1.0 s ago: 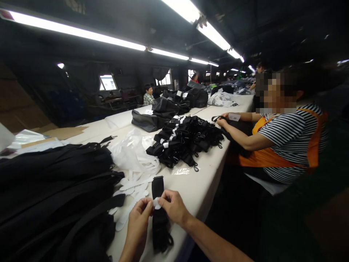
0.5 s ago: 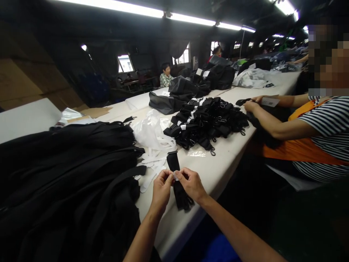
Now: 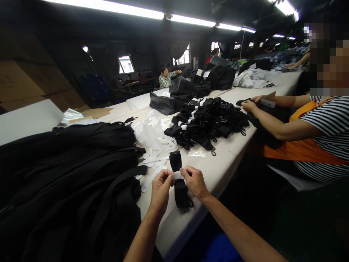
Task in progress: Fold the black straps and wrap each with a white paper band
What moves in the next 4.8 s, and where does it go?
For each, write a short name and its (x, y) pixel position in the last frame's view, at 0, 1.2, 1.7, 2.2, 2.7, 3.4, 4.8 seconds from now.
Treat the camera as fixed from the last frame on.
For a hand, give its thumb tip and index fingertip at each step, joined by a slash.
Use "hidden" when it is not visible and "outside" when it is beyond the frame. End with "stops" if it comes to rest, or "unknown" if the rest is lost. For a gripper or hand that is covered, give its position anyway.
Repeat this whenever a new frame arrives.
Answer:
black strap with hooks: (179, 181) (178, 184) (184, 185) (202, 101) hidden hidden hidden
white paper band: (177, 175) (176, 180) (181, 182) hidden hidden hidden hidden
left hand: (174, 174)/(172, 176) (173, 171)/(176, 173) (178, 176)/(182, 175) (176, 172)/(177, 171) (179, 179)/(180, 174) (170, 180)/(173, 174) unknown
right hand: (181, 168)/(186, 179) (180, 176)/(174, 171) (183, 179)/(178, 173) (203, 104)/(202, 98) unknown

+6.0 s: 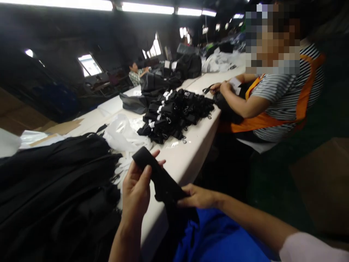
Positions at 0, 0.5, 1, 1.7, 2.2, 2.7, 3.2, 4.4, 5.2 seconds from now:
black strap with hooks: (165, 186) (162, 182) (159, 183) (162, 185) (161, 192) (183, 185) (184, 173) (188, 177) (192, 191)
left hand: (152, 167)/(148, 154) (145, 167)/(143, 156) (137, 162)/(136, 156) (141, 165)/(139, 160) (141, 169)/(144, 167) (180, 193)/(176, 169) (183, 176)/(182, 171) (190, 182)/(192, 176) (195, 209)/(204, 202)
right hand: (180, 208)/(172, 207) (178, 192)/(169, 196) (181, 192)/(174, 205) (180, 204)/(175, 212) (179, 203)/(175, 210) (190, 184)/(188, 198) (182, 163)/(175, 163) (187, 157)/(190, 159) (191, 169)/(183, 165)

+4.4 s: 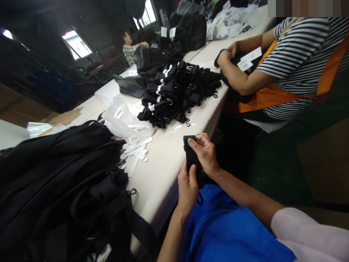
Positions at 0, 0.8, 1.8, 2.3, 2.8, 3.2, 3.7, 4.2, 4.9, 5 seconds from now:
black strap with hooks: (193, 160) (197, 174) (110, 148) (116, 147) (118, 150) (120, 151) (122, 154) (119, 152) (126, 158) (124, 157)
white paper band: hidden hidden (135, 153) (140, 158) (137, 158) (135, 157) (131, 156) (129, 157) (126, 152) (125, 153)
left hand: (194, 164)/(197, 158) (201, 190)/(210, 183) (110, 155)/(114, 153) (115, 155)/(117, 152) unknown
right hand: (190, 140)/(194, 142) (196, 152)/(187, 148) (133, 153)/(134, 151) (141, 164)/(138, 159) (140, 166)/(140, 162) unknown

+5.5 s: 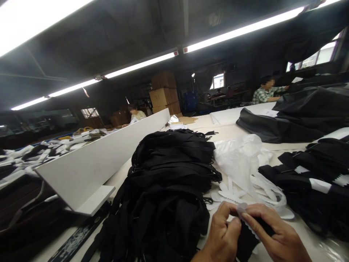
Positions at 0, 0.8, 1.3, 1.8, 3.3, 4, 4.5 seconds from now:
black strap with hooks: (249, 237) (247, 250) (237, 240) (256, 248) (237, 218) (299, 222) (328, 192)
white paper band: (243, 216) (244, 223) (239, 218) (240, 219) (234, 210) (285, 213) (319, 184)
left hand: (237, 216)/(242, 216) (237, 224)/(245, 225) (240, 217)/(234, 214) (244, 217)/(238, 217) (228, 205)/(224, 208) (235, 211)/(228, 205) (247, 222)/(242, 220)
right hand: (242, 219)/(243, 217) (238, 216)/(244, 225) (238, 215)/(238, 216) (239, 215)/(240, 219) (240, 206)/(250, 224) (295, 211)/(289, 214) (337, 178)/(326, 174)

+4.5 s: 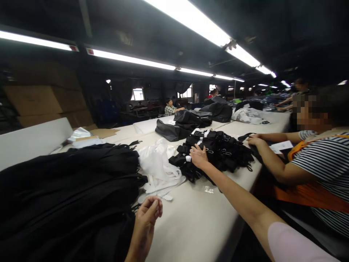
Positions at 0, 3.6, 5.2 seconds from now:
black strap with hooks: hidden (222, 196) outside
left hand: (159, 199)/(158, 201) (147, 167)/(157, 161) outside/(257, 258)
right hand: (191, 152)/(189, 152) (310, 230)/(304, 242) outside

